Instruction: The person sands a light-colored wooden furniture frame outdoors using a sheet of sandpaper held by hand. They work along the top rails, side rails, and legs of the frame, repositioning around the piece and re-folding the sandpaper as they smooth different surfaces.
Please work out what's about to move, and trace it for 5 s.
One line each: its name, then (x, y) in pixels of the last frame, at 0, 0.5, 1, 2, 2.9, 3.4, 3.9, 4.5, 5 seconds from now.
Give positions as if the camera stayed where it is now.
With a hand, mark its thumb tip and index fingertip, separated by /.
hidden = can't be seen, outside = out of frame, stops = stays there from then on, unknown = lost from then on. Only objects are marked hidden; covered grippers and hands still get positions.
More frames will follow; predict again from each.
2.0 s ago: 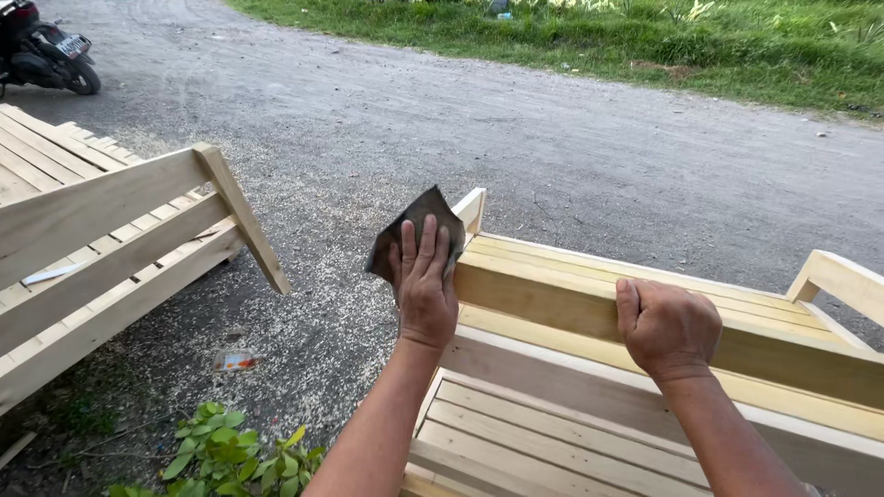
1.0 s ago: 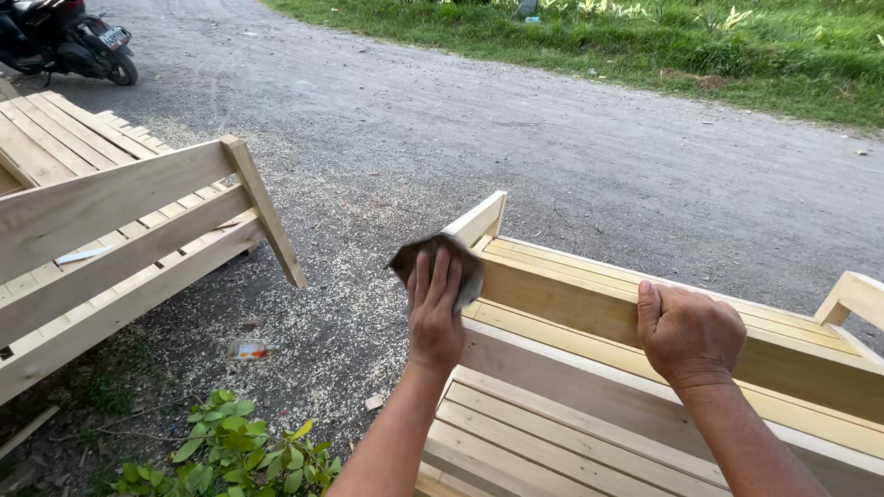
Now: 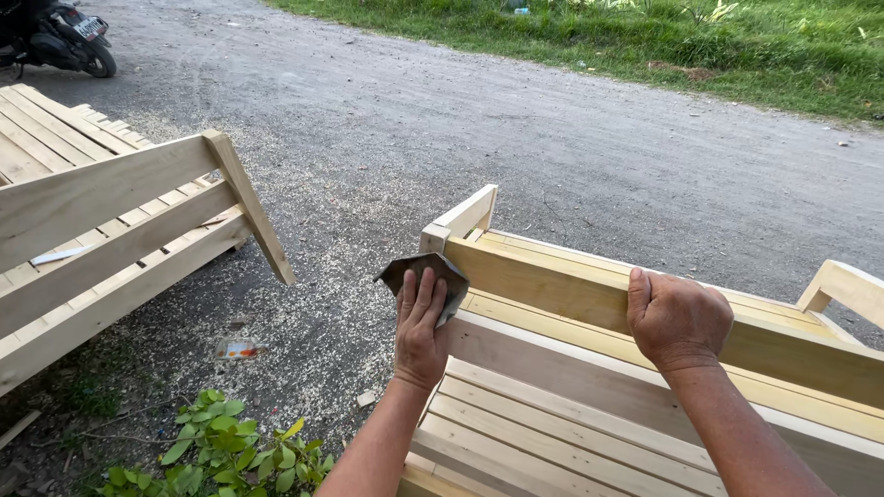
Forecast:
dark sandpaper sheet: (424, 282) (429, 260) (406, 247) (601, 228) (603, 185) (609, 159) (546, 111) (497, 73) (534, 23)
left hand: (444, 291)/(449, 258) (452, 269)/(447, 233) (433, 264)/(422, 224) (602, 280)/(661, 225) (590, 226)/(612, 193) (627, 175)/(629, 136) (594, 97)/(577, 94) (578, 74)/(560, 61) (645, 24)/(637, 11)
right hand: (639, 266)/(648, 297) (674, 243)/(683, 280) (674, 218)/(683, 257) (717, 178)/(715, 230) (807, 122)/(800, 213) outside outside outside outside

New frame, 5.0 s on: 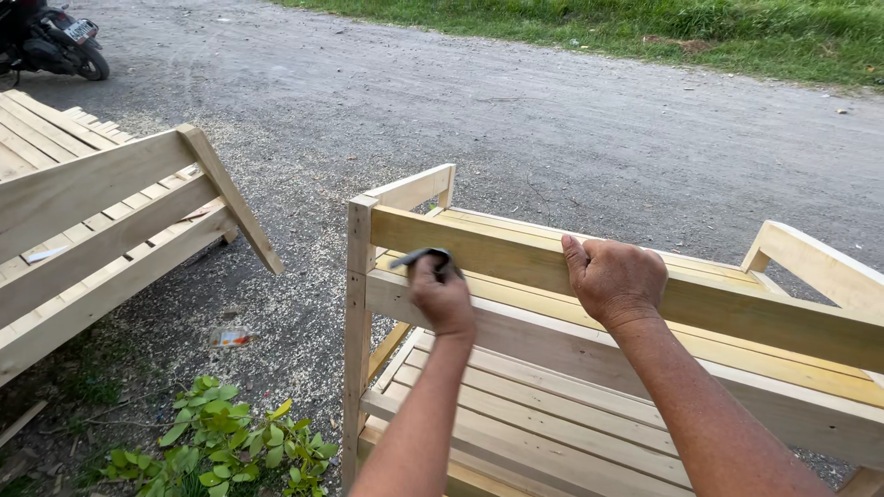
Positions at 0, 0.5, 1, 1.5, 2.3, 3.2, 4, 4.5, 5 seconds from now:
dark sandpaper sheet: (427, 262) (460, 275) (469, 285) (446, 282) (421, 269) (420, 259) (375, 239) (399, 245) (415, 251)
left hand: (456, 261)/(453, 258) (471, 278)/(468, 271) (471, 295)/(476, 280) (443, 291)/(447, 279) (423, 275)/(426, 264) (426, 266)/(426, 256) (399, 244)/(382, 222) (424, 258)/(421, 230) (432, 261)/(437, 232)
right hand: (566, 237)/(589, 276) (567, 242)/(593, 288) (544, 248)/(570, 291) (517, 251)/(543, 291) (482, 241)/(504, 273) (478, 235)/(497, 264) (474, 239)/(492, 266) (472, 243)/(492, 272) (478, 246)/(495, 275)

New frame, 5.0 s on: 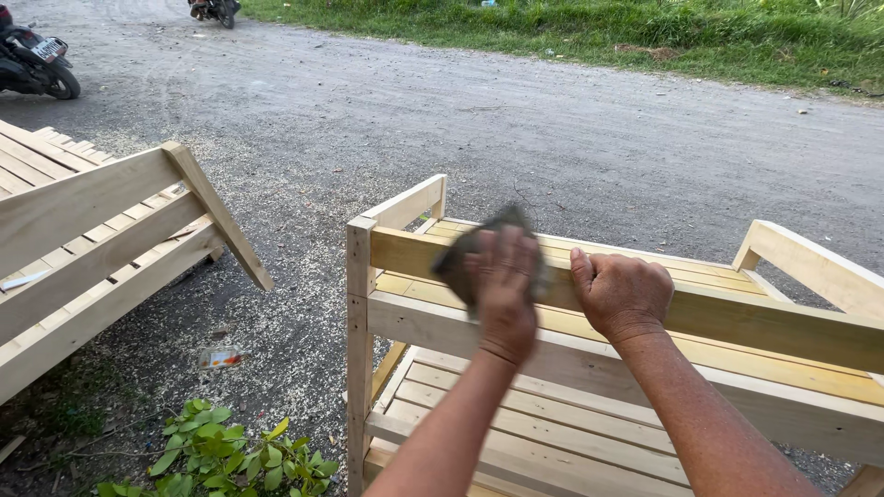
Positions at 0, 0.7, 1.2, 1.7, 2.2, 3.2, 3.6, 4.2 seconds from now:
dark sandpaper sheet: (490, 258) (471, 261) (449, 263) (481, 271) (453, 260) (421, 238) (489, 241) (514, 234)
left hand: (514, 271)/(523, 231) (492, 279)/(512, 245) (453, 289)/(486, 255) (488, 297)/(503, 284) (471, 281)/(479, 268) (468, 249)/(462, 243) (532, 258)/(529, 246) (560, 247)/(560, 236)
right hand: (578, 249)/(597, 287) (582, 259)/(602, 299) (579, 260)/(596, 295) (571, 250)/(588, 281) (588, 243)/(607, 276) (677, 233)/(693, 277) (709, 232)/(723, 274) (713, 226)/(728, 265)

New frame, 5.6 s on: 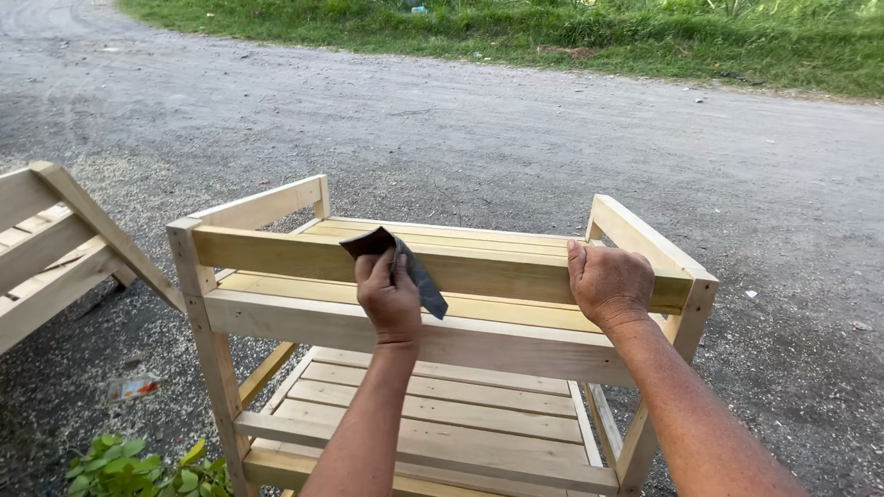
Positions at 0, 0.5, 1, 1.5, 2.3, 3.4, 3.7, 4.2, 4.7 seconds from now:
dark sandpaper sheet: (392, 262) (373, 245) (423, 249) (509, 255) (624, 250) (544, 309) (587, 321) (570, 329) (421, 323)
left hand: (418, 254)/(415, 241) (406, 253)/(406, 236) (457, 263)/(458, 242) (532, 269)/(539, 249) (628, 279)/(640, 256) (587, 327)/(562, 293) (631, 329)/(612, 325) (601, 344)/(599, 318) (458, 333)/(455, 315)
right hand: (572, 241)/(587, 271) (572, 239)/(588, 271) (591, 246)/(612, 273) (647, 204)/(603, 236) (658, 188)/(604, 221) (620, 207)/(580, 246) (595, 226)/(584, 254) (548, 245)/(560, 270) (490, 275)/(521, 270)

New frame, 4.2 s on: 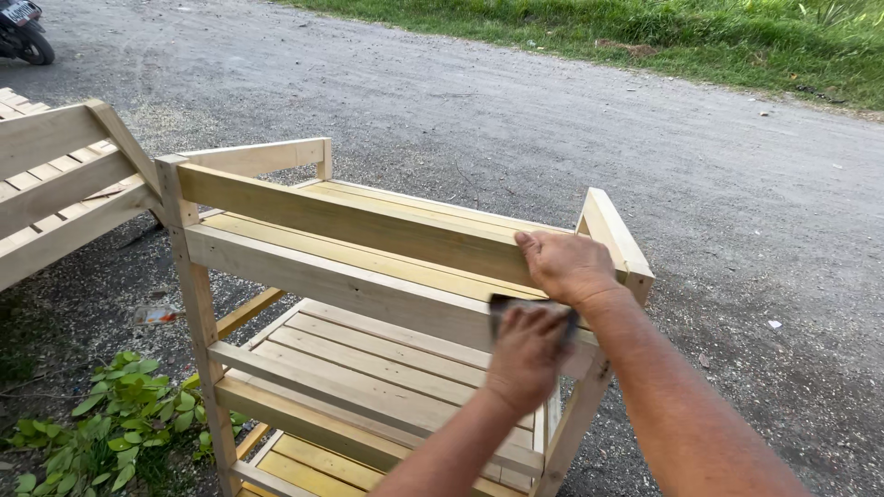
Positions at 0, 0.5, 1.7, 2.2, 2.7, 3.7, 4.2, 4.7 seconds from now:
dark sandpaper sheet: (532, 319) (396, 292) (337, 285) (359, 298) (330, 293) (63, 209) (174, 187) (189, 196)
left hand: (558, 337)/(561, 312) (428, 307)/(429, 289) (346, 291)/(355, 275) (363, 307)/(375, 284) (344, 305)/(339, 272) (133, 264)/(117, 229) (210, 231)/(185, 201) (219, 248)/(199, 213)
right hand: (522, 235)/(537, 263) (459, 254)/(495, 256) (431, 250)/(464, 243) (382, 356)/(400, 287) (387, 370)/(396, 294) (400, 355)/(387, 301) (388, 354)/(379, 295) (392, 349)/(385, 291)

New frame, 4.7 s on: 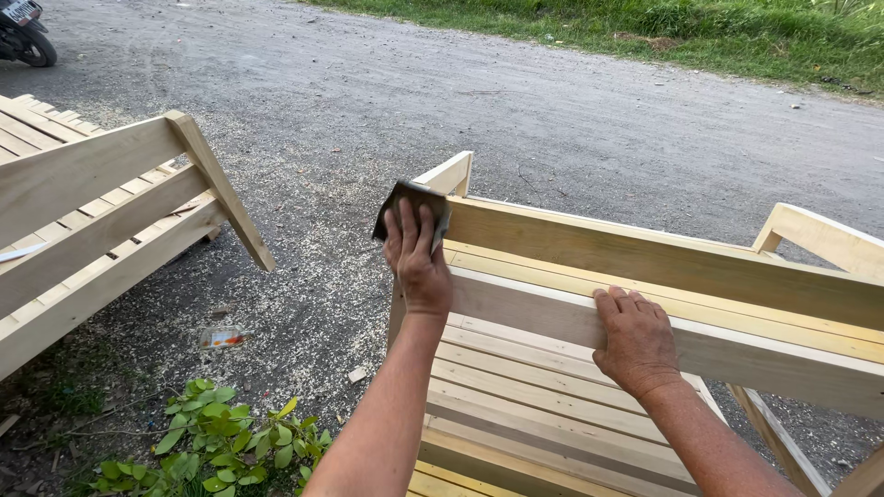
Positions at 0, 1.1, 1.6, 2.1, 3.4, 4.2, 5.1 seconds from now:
dark sandpaper sheet: (412, 214) (415, 258) (417, 256) (428, 266) (520, 303) (469, 283) (529, 293)
left hand: (435, 260)/(424, 230) (433, 272)/(431, 235) (434, 261)/(439, 228) (462, 279)/(463, 244) (517, 328)/(547, 305) (511, 308)/(513, 272) (548, 308)/(550, 291)
right hand: (607, 345)/(599, 293) (612, 346)/(601, 291) (615, 344)/(605, 295) (614, 346)/(602, 293) (612, 353)/(609, 303) (647, 358)/(649, 309) (689, 368)/(697, 319)

